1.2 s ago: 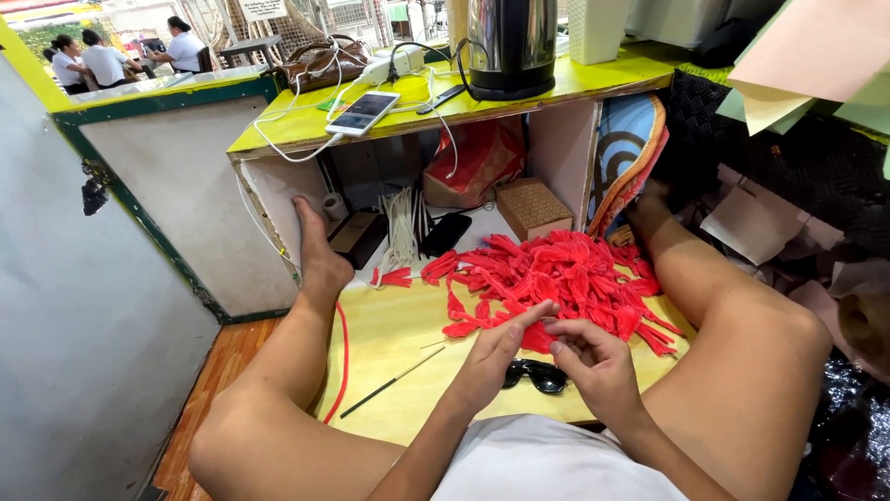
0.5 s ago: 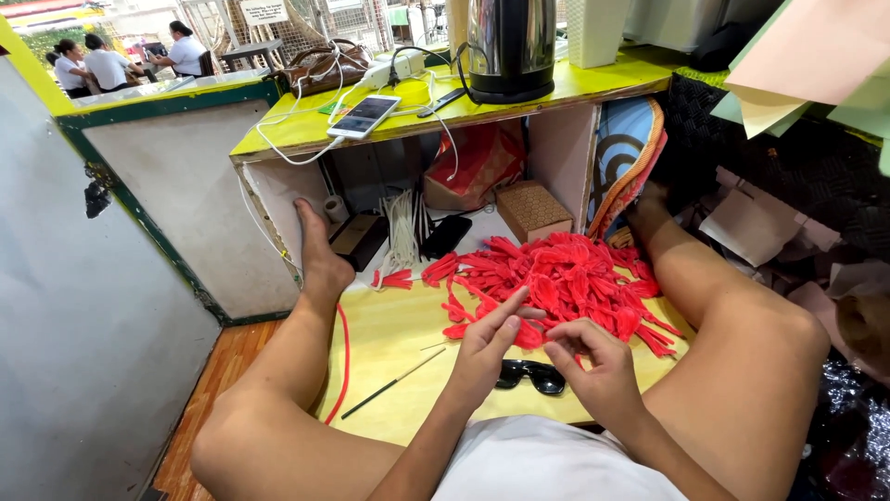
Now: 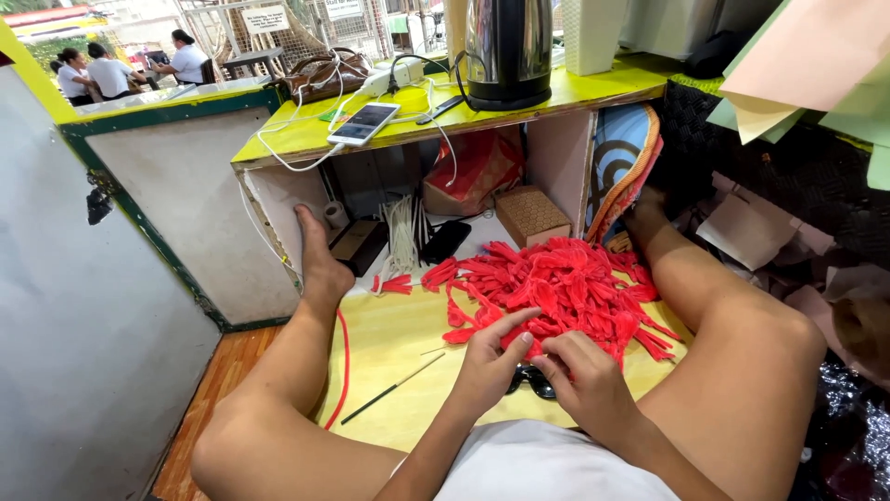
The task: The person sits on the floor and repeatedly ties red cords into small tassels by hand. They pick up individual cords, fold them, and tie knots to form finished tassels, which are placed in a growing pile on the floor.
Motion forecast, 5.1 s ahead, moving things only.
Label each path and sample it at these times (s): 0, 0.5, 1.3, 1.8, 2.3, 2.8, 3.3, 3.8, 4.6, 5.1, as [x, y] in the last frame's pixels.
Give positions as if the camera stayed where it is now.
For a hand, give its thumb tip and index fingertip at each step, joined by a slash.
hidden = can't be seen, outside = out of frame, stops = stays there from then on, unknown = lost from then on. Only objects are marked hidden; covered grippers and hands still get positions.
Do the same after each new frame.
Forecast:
red cord tassel: [535, 348] [536, 349] [537, 352] [534, 382] [535, 400] [548, 359] [552, 342] [553, 349] [538, 353] [531, 368]
left hand: [531, 335]/[542, 310] [532, 340]/[546, 314] [527, 337]/[554, 323] [512, 336]/[570, 407] [524, 345]/[562, 433] [547, 357]/[554, 367] [532, 343]/[523, 354] [525, 342]/[520, 351] [532, 345]/[535, 349] [534, 374]/[527, 386]
right hand: [538, 359]/[542, 351] [543, 356]/[542, 358] [550, 363]/[561, 376] [545, 359]/[539, 354] [549, 374]/[547, 376] [549, 355]/[550, 356] [554, 343]/[561, 355] [568, 336]/[565, 348] [553, 371]/[568, 387] [542, 370]/[563, 378]

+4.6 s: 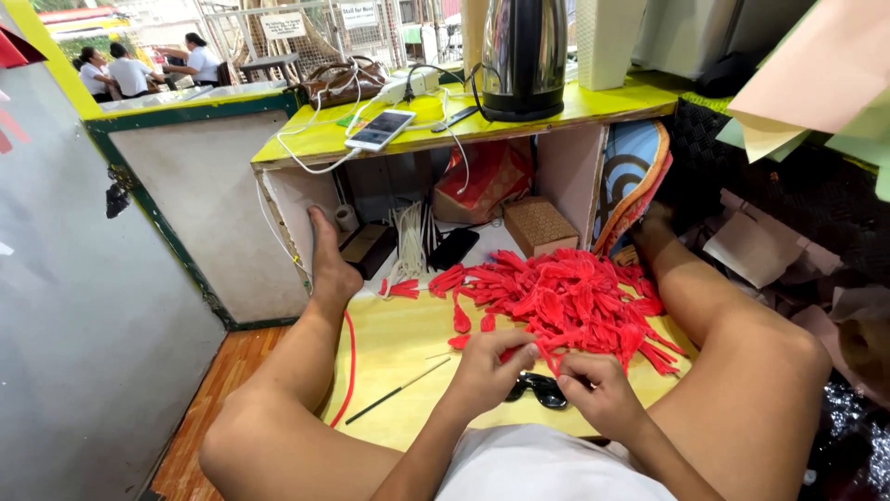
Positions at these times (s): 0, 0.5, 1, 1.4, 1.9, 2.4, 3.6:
red cord tassel: [547, 358] [539, 372] [562, 403] [538, 394] [554, 365] [552, 350] [551, 348]
left hand: [540, 348]/[543, 353] [542, 378]/[534, 390] [551, 410]/[540, 428] [546, 404]/[545, 398] [560, 373]/[539, 310] [558, 353]/[555, 333] [557, 351]/[553, 336]
right hand: [560, 376]/[574, 392] [550, 375]/[570, 383] [566, 399]/[566, 405] [550, 394]/[556, 404] [571, 365]/[566, 376] [555, 371]/[550, 377] [563, 372]/[569, 396]

